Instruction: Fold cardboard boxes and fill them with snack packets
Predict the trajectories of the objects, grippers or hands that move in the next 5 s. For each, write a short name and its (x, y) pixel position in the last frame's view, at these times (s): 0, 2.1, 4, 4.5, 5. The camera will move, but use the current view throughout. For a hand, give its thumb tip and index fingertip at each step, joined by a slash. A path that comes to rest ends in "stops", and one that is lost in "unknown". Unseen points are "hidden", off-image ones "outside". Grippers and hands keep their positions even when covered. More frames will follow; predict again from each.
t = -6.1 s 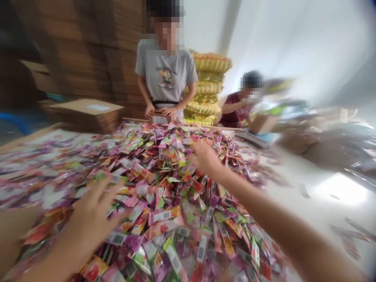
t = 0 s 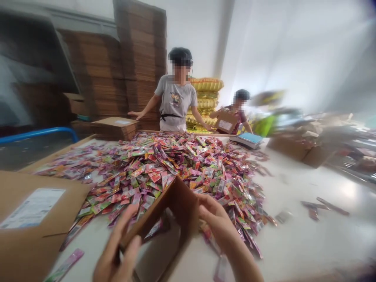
small brown cardboard box: (160, 231) (175, 241) (179, 206) (173, 223) (176, 224)
handful of colorful snack packets: hidden hidden (184, 171) (181, 191) (182, 194)
left hand: (139, 237)/(134, 211) (158, 236)/(161, 228) (181, 212)/(178, 215) (174, 194)/(172, 183) (174, 194)/(172, 199)
right hand: (199, 214)/(193, 194) (193, 267)/(195, 226) (191, 173)/(188, 169) unknown

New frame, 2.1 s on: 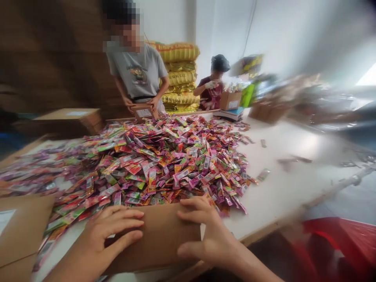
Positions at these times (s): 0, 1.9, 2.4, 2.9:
small brown cardboard box: (156, 237) (163, 195) (150, 221) (155, 219)
handful of colorful snack packets: hidden (159, 160) (159, 181) (161, 184)
left hand: (138, 236)/(142, 225) (166, 200)/(166, 203) (150, 187)/(148, 175) (154, 186)/(152, 191)
right hand: (178, 257)/(177, 215) (167, 160)/(163, 156) unknown

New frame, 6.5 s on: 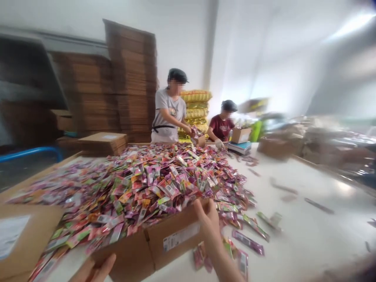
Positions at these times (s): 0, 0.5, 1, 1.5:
small brown cardboard box: (152, 246) (144, 252) (147, 259) (150, 263)
right hand: (197, 201)/(198, 203) (196, 222)/(192, 217) (185, 214)/(177, 219) (199, 253)/(177, 223)

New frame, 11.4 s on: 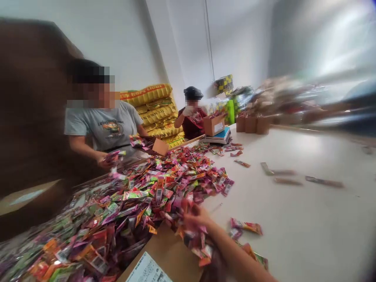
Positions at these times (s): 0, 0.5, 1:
handful of colorful snack packets: (189, 223) (114, 276) outside
right hand: (187, 211)/(189, 205) outside/(110, 278) outside

